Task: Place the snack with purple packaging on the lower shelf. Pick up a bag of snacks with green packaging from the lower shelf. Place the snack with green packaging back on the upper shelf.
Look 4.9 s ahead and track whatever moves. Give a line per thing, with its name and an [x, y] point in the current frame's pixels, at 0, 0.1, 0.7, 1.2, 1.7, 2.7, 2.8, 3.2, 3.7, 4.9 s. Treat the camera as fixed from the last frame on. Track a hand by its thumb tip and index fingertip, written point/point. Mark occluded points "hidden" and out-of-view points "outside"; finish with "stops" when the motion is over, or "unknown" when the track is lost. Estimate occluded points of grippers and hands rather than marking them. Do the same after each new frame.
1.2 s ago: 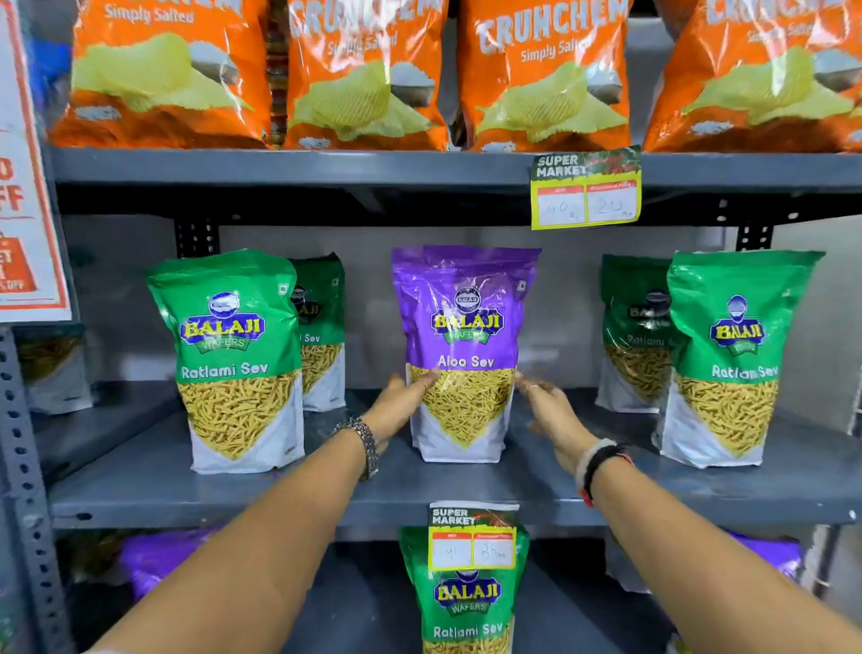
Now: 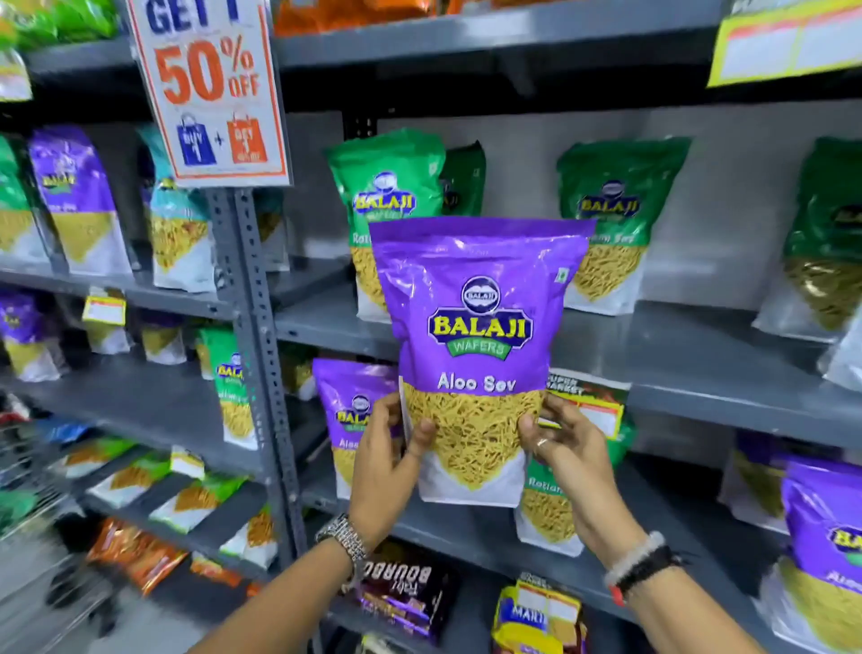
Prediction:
purple Balaji Aloo Sev snack bag: [474, 357] [456, 396] [464, 452] stops
green Balaji Ratlami Sev snack bag: [559, 485] [559, 485] [559, 485] [559, 485] [559, 485] [677, 563] [716, 566] [861, 388] [727, 260] [616, 244]
left hand: [431, 420]/[418, 399] [419, 451]/[406, 430] [426, 487]/[422, 461] [428, 487]/[420, 462] [512, 515]/[510, 498] [635, 615]/[619, 578] [668, 623]/[648, 582] [780, 467]/[755, 434] [700, 304]/[655, 288] [587, 320]/[569, 292]
right hand: [519, 420]/[524, 396] [497, 454]/[505, 426] [488, 496]/[494, 474] [488, 504]/[491, 493] [586, 519]/[604, 516] [703, 647]/[698, 624] outside/[746, 635] outside [751, 310]/[758, 317] [624, 308]/[642, 301]

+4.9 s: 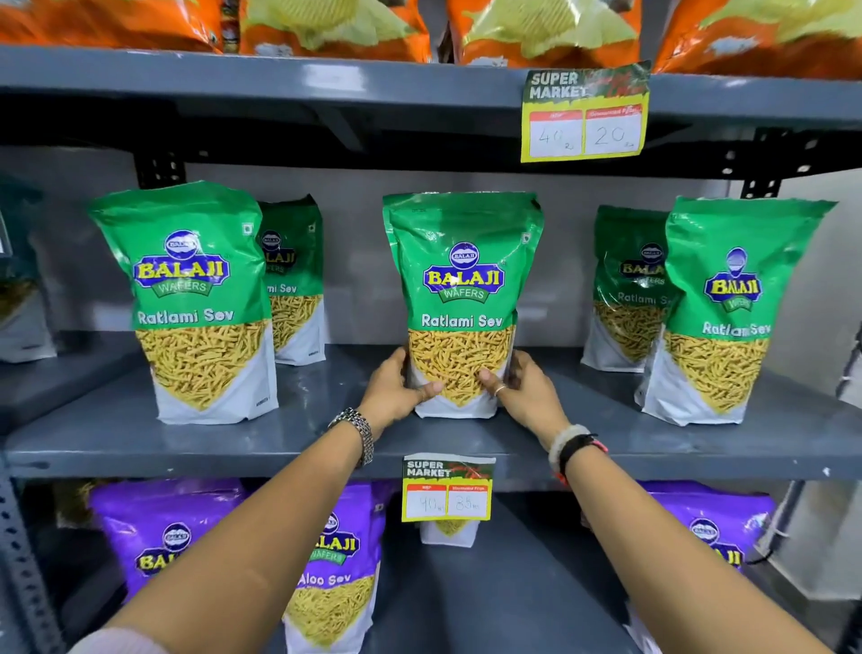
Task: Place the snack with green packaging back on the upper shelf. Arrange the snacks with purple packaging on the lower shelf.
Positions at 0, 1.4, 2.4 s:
purple Balaji Aloo Sev snack bag: [333, 566] [338, 559] [453, 555]
green Balaji Ratlami Sev snack bag: [462, 305] [461, 356] [461, 356]
left hand: [445, 388]/[425, 356] [306, 622]/[290, 596] [430, 610]/[409, 583]
right hand: [479, 372]/[493, 360] [366, 604]/[373, 588] [481, 600]/[490, 588]

